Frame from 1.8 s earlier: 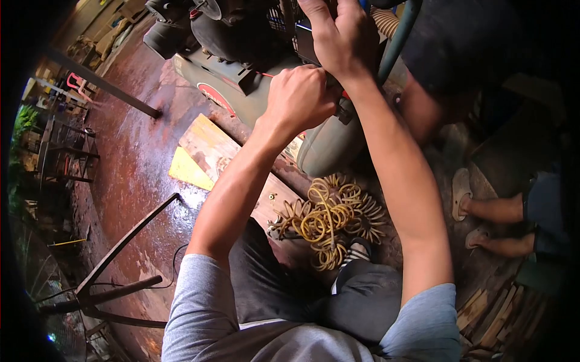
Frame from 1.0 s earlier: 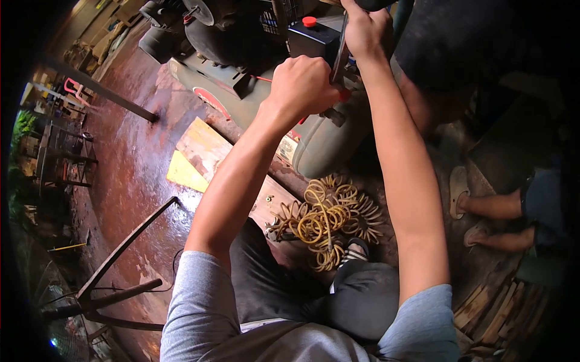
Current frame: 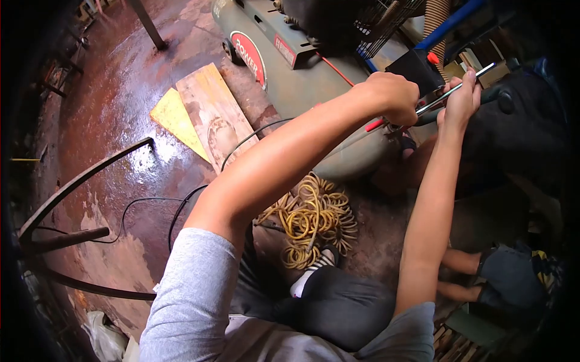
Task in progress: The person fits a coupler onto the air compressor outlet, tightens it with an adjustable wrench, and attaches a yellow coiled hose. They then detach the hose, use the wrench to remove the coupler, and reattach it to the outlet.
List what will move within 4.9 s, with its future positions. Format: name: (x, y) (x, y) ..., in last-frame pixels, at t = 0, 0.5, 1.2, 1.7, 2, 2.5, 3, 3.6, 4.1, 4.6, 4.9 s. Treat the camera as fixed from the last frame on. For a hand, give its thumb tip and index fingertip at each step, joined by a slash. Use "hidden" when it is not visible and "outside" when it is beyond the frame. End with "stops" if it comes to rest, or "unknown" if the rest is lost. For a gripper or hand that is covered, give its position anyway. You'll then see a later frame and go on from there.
adjustable wrench: (446, 96) (446, 97) (448, 103) (449, 109) (445, 114) (452, 121) (438, 117) (241, 147) (205, 133) (184, 135) (179, 142)
metal quick-connect coupler: (399, 144) (399, 144) (399, 144) (399, 144) (399, 144) (399, 144) (397, 140) (396, 135) (392, 132) (394, 139) (394, 139)
left hand: (403, 118)/(401, 115) (400, 124)/(401, 120) (419, 133)/(409, 120) (428, 129)/(417, 119) (427, 134)/(415, 121) (438, 132)/(429, 127) (400, 159)/(395, 155) (258, 143)/(259, 154) (225, 137)/(225, 147) (202, 136)/(207, 144) (196, 143)/(205, 151)
right hand: (470, 70)/(461, 64) (476, 75)/(467, 72) (481, 77)/(473, 79) (480, 81)/(483, 79) (479, 82)/(483, 80) (487, 87)/(493, 83) (475, 94)/(456, 73) (406, 141)/(412, 132) (386, 137)/(384, 136) (270, 176)/(266, 174) (262, 179)/(257, 175)

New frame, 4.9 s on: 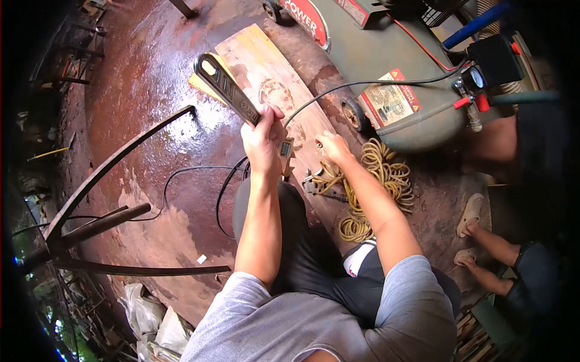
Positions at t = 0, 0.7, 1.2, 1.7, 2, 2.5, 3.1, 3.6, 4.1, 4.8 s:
adjustable wrench: (243, 107) (319, 96) (365, 111) (343, 114) (344, 112) (345, 122) (319, 109) (308, 104) (310, 111) (314, 104)
small brass fitting: (320, 144) (351, 112) (373, 124) (360, 112) (364, 114) (368, 130) hidden hidden hidden hidden
left hand: (266, 107)/(277, 117) (349, 110)/(350, 111) (381, 126)/(383, 128) (361, 115)/(364, 114) (361, 112)/(364, 117) (358, 122)/(359, 133) (339, 109)/(341, 118) (337, 108)/(337, 118) (332, 107)/(328, 112) (333, 103)/(329, 111)
right hand: (325, 146)/(319, 142) (365, 118)/(362, 108) (391, 136)/(389, 122) (376, 119)/(375, 114) (375, 128)/(380, 120) (388, 151)/(390, 141) unknown

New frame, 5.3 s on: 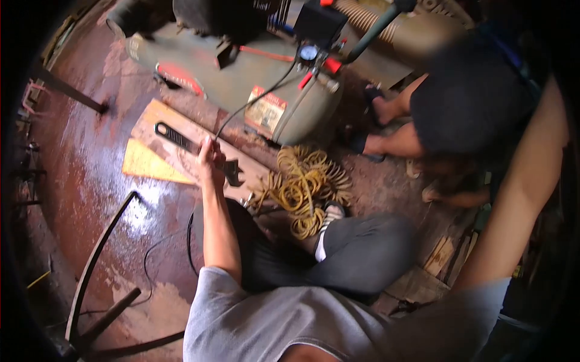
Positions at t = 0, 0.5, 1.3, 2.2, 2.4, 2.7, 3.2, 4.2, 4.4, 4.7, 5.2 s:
adjustable wrench: (195, 148) (157, 180) (166, 175) (242, 157) (255, 172) (248, 167) stops
yellow coiled air hose: (304, 187) (304, 187) (302, 185) (325, 167) (332, 166) (331, 168) (362, 162) (361, 155) (354, 160) (352, 166) (306, 181)
left hand: (206, 138)/(210, 145) (164, 166)/(177, 164) (176, 162)/(187, 164) (244, 159)/(245, 161) (258, 172)/(252, 173) (257, 168)/(244, 166) (323, 102)/(324, 105) (324, 82)/(340, 84) (328, 81)/(343, 85) (327, 80)/(337, 85) (235, 173)/(231, 175)

